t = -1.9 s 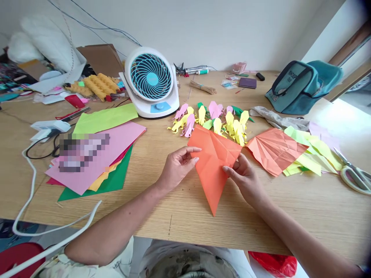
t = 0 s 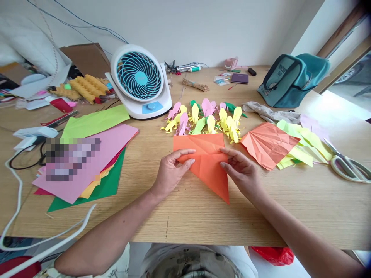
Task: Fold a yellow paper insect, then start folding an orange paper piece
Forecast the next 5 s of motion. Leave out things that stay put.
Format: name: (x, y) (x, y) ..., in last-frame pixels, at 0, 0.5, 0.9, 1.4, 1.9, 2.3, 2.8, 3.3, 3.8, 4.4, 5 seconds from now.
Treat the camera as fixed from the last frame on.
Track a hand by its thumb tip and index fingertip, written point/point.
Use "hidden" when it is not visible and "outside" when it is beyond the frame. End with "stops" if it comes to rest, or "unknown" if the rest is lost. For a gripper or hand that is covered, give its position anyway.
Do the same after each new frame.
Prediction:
folded orange paper sheet: (208, 159) (209, 160) (203, 149) (202, 146) (205, 146) (204, 145) (206, 153) (193, 203) (202, 198) (202, 195) (201, 195)
left hand: (194, 161)/(195, 152) (196, 162)/(197, 154) (189, 157)/(187, 146) (185, 152)/(184, 145) (183, 151)/(183, 144) (179, 149)/(182, 145) (176, 145)/(177, 147) (197, 163)/(193, 165) (204, 181)/(211, 171) (200, 191)/(208, 173) (199, 190)/(201, 169)
right hand: (222, 164)/(220, 150) (224, 162)/(223, 152) (222, 156)/(220, 146) (224, 151)/(221, 147) (226, 150)/(225, 146) (227, 152)/(224, 148) (227, 156)/(225, 154) (215, 211)/(209, 205) (211, 210)/(205, 200) (213, 219)/(209, 205) (207, 209)/(214, 212)

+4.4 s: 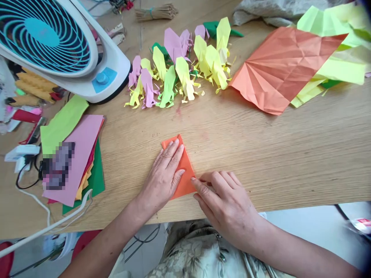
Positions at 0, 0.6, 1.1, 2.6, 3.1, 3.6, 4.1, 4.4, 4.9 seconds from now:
folded orange paper sheet: (183, 174) (183, 173) (162, 166) (164, 122) (162, 124) (166, 133) (167, 136) (168, 142) (169, 144)
left hand: (183, 169)/(186, 146) (181, 167)/(178, 143) (140, 146)/(139, 136) (152, 142)/(157, 127) (148, 142)/(155, 129) (154, 142)/(162, 131) (154, 141)/(163, 136) (157, 144)/(167, 139) (158, 149)/(167, 147)
right hand: (199, 196)/(192, 183) (190, 189)/(201, 188) (186, 154)/(184, 157) (174, 122)/(177, 125) (171, 125)/(179, 127) (169, 127)/(178, 128) (168, 126)/(162, 103) (163, 136)/(170, 132) (155, 145)/(170, 144)

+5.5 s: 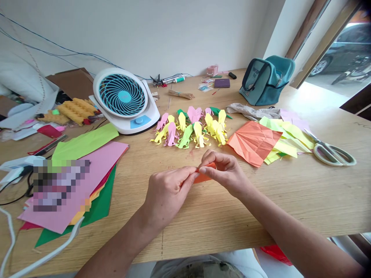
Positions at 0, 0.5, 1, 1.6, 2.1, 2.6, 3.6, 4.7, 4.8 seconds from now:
folded orange paper sheet: (204, 174) (203, 177) (202, 170) (197, 171) (183, 206) (192, 210) (200, 203) stops
left hand: (196, 174)/(197, 175) (193, 174)/(196, 175) (184, 168)/(186, 165) (174, 159)/(172, 160) (188, 173)/(184, 175) (202, 183)/(207, 173) (214, 211)/(206, 179) (213, 203)/(212, 182) (210, 209)/(209, 184)
right hand: (200, 170)/(202, 172) (205, 163)/(196, 166) (215, 151)/(208, 150) (213, 154)/(207, 155) (205, 203)/(200, 193) (210, 222)/(204, 215) (219, 245)/(207, 231) (217, 242)/(208, 233) (217, 248)/(208, 234)

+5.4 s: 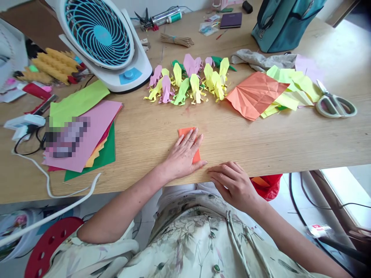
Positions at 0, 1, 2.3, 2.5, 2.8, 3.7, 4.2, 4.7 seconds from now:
folded orange paper sheet: (191, 148) (193, 148) (184, 152) (180, 150) (177, 146) (187, 150) (194, 143) (191, 139)
white-handled scissors: (333, 103) (330, 99) (256, 178) (243, 190) (225, 200) (221, 190) (224, 182) hidden
left hand: (205, 161)/(203, 136) (204, 155)/(203, 131) (195, 130)/(191, 127) (185, 123)/(183, 122) (172, 118)/(172, 118) (176, 132)/(187, 118) (191, 147)/(196, 141) (190, 143)/(193, 137)
right hand: (213, 180)/(208, 177) (318, 108)/(335, 108) unknown

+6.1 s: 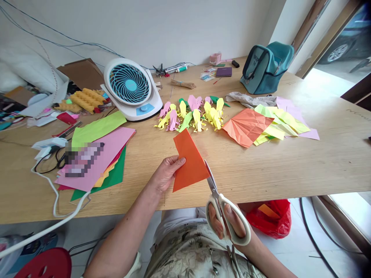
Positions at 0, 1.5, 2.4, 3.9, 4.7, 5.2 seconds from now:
folded orange paper sheet: (190, 162) (190, 174) (188, 175) (190, 186) (190, 191) (190, 194)
white-handled scissors: (220, 206) (213, 204) (211, 203) (211, 200) (212, 198) hidden
left hand: (187, 160)/(189, 160) (188, 170)/(188, 176) (185, 171)/(189, 172) (190, 171)/(192, 172) (191, 176)/(195, 176) (192, 178)/(197, 178)
right hand: (224, 205)/(213, 221) (215, 199)/(202, 214) (212, 199)/(201, 211) (209, 196)/(202, 223) (208, 195)/(203, 221) unknown

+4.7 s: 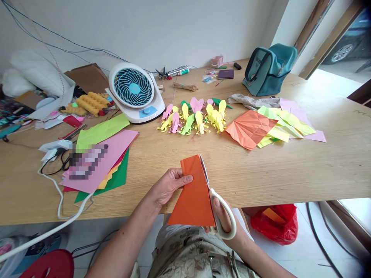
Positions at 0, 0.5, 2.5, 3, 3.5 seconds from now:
folded orange paper sheet: (194, 195) (194, 198) (190, 168) (185, 158) (183, 154)
white-handled scissors: (216, 202) hidden (284, 111) (313, 128) hidden
orange paper offcut: hidden hidden (259, 119) (268, 122) (268, 122)
left hand: (194, 179)/(198, 179) (196, 181)/(200, 181) (195, 154)/(192, 150) (181, 143)/(179, 144) (174, 141)/(174, 141)

